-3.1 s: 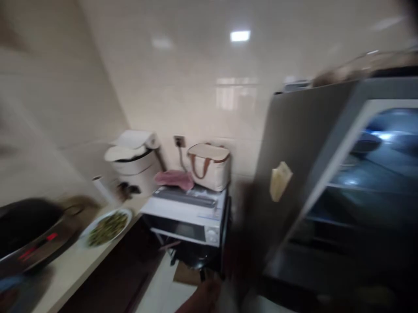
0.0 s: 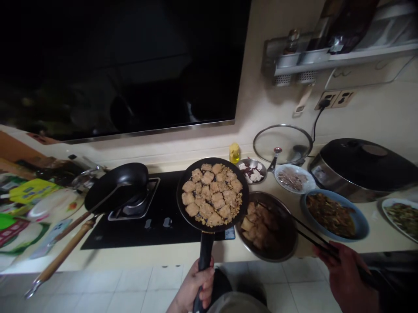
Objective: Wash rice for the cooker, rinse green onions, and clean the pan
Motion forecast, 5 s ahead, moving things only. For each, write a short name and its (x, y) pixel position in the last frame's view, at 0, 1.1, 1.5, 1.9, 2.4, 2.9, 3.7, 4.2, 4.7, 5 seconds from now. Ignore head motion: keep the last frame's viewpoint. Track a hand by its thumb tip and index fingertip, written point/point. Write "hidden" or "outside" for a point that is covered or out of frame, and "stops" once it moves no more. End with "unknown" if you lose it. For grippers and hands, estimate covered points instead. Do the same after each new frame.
red frying pan with black handle: (213, 196) (238, 201) (237, 203) (233, 201) (239, 200) (242, 202) (240, 203) (236, 205) (232, 204) (233, 206)
pair of dark chopsticks: (323, 243) (292, 217) (309, 226) (348, 255) (330, 260) (322, 264) (307, 178) (311, 181) (300, 201) (308, 187)
cooked meat pieces: (212, 195) (239, 202) (240, 206) (239, 206) (247, 207) (252, 210) (249, 213) (246, 215) stops
left hand: (213, 268)/(211, 266) (245, 288)/(236, 284) (245, 286)/(237, 285) (244, 284)/(238, 283) (255, 282)/(246, 281) (261, 287)/(251, 286) (257, 289)/(248, 288) (254, 295)/(246, 293) (255, 287)/(248, 287) (255, 290)/(247, 290)
right hand: (339, 250)/(333, 247) (322, 223)/(316, 223) (338, 231)/(333, 233) (361, 255)/(356, 255) (358, 276)/(351, 271) (340, 284)/(331, 279) (315, 169)/(309, 174) (323, 171)/(317, 176) (317, 195)/(312, 199) (325, 185)/(315, 188)

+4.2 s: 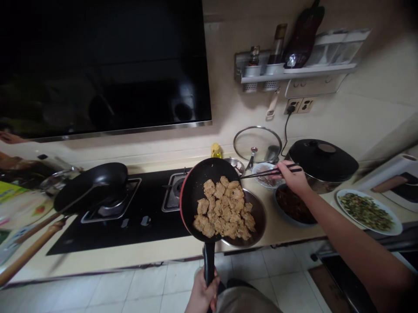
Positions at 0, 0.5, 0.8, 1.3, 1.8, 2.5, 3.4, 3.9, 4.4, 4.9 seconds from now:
red frying pan with black handle: (212, 199) (207, 198) (209, 200) (212, 199) (212, 198) (210, 197) (213, 193) (213, 193) (211, 192) (218, 191)
pair of dark chopsticks: (269, 172) (260, 189) (265, 177) (262, 181) (261, 184) (274, 205) (273, 228) (272, 198) (280, 204) (265, 195)
cooked meat pieces: (221, 208) (217, 207) (221, 208) (225, 208) (227, 210) (229, 212) (233, 211) (238, 212) (238, 213) (249, 221)
left hand: (220, 276)/(216, 278) (221, 269)/(217, 272) (222, 272)/(217, 275) (226, 269)/(220, 274) (226, 268)/(220, 273) (225, 265)/(219, 268) (225, 263)/(220, 264) (225, 260)/(219, 263) (225, 259)/(220, 262) (225, 256)/(220, 256)
right hand: (276, 163)/(274, 168) (271, 183)/(269, 188) (276, 174)/(271, 178) (269, 172)/(266, 178) (267, 178)/(264, 183) (285, 198)/(281, 204) (283, 235)/(278, 235) (281, 200)/(277, 201) (292, 200)/(286, 202) (270, 195)/(266, 198)

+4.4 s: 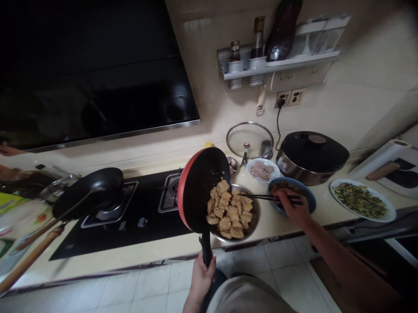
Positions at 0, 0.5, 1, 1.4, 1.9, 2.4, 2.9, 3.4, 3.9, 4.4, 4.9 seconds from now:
red frying pan with black handle: (203, 190) (210, 188) (212, 192) (217, 190) (212, 192) (216, 191) (207, 187) (197, 189) (204, 191) (194, 193) (198, 193)
pair of dark chopsticks: (268, 197) (252, 189) (253, 188) (254, 195) (256, 196) (274, 211) (272, 219) (275, 188) (250, 214) (257, 209) (264, 213)
cooked meat pieces: (227, 209) (237, 216) stops
left hand: (217, 254)/(213, 257) (216, 251)/(213, 251) (214, 256)/(211, 254) (213, 252)/(210, 248) (212, 256)/(207, 251) (210, 257)/(205, 252) (208, 256)/(201, 253) (205, 268)/(200, 270) (212, 269)/(207, 270) (205, 268)/(200, 271) (210, 268)/(203, 270)
right hand: (279, 193)/(274, 196) (257, 189)/(253, 192) (260, 186)/(256, 190) (260, 192)/(257, 197) (262, 198)/(257, 199) (285, 208)/(278, 211) (282, 211)/(276, 218) (287, 183)/(280, 185) (238, 206)/(231, 205) (264, 209)/(260, 209) (267, 213)/(265, 213)

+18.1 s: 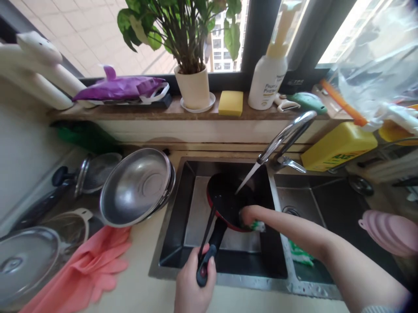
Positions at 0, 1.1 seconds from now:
red frying pan with black handle: (230, 201) (249, 198)
pair of dark chopsticks: (206, 233) (227, 176)
green and white dishcloth: (257, 226) (341, 285)
left hand: (209, 259)/(207, 249) (244, 212)/(234, 206)
right hand: (233, 214)/(235, 213) (253, 174)/(255, 171)

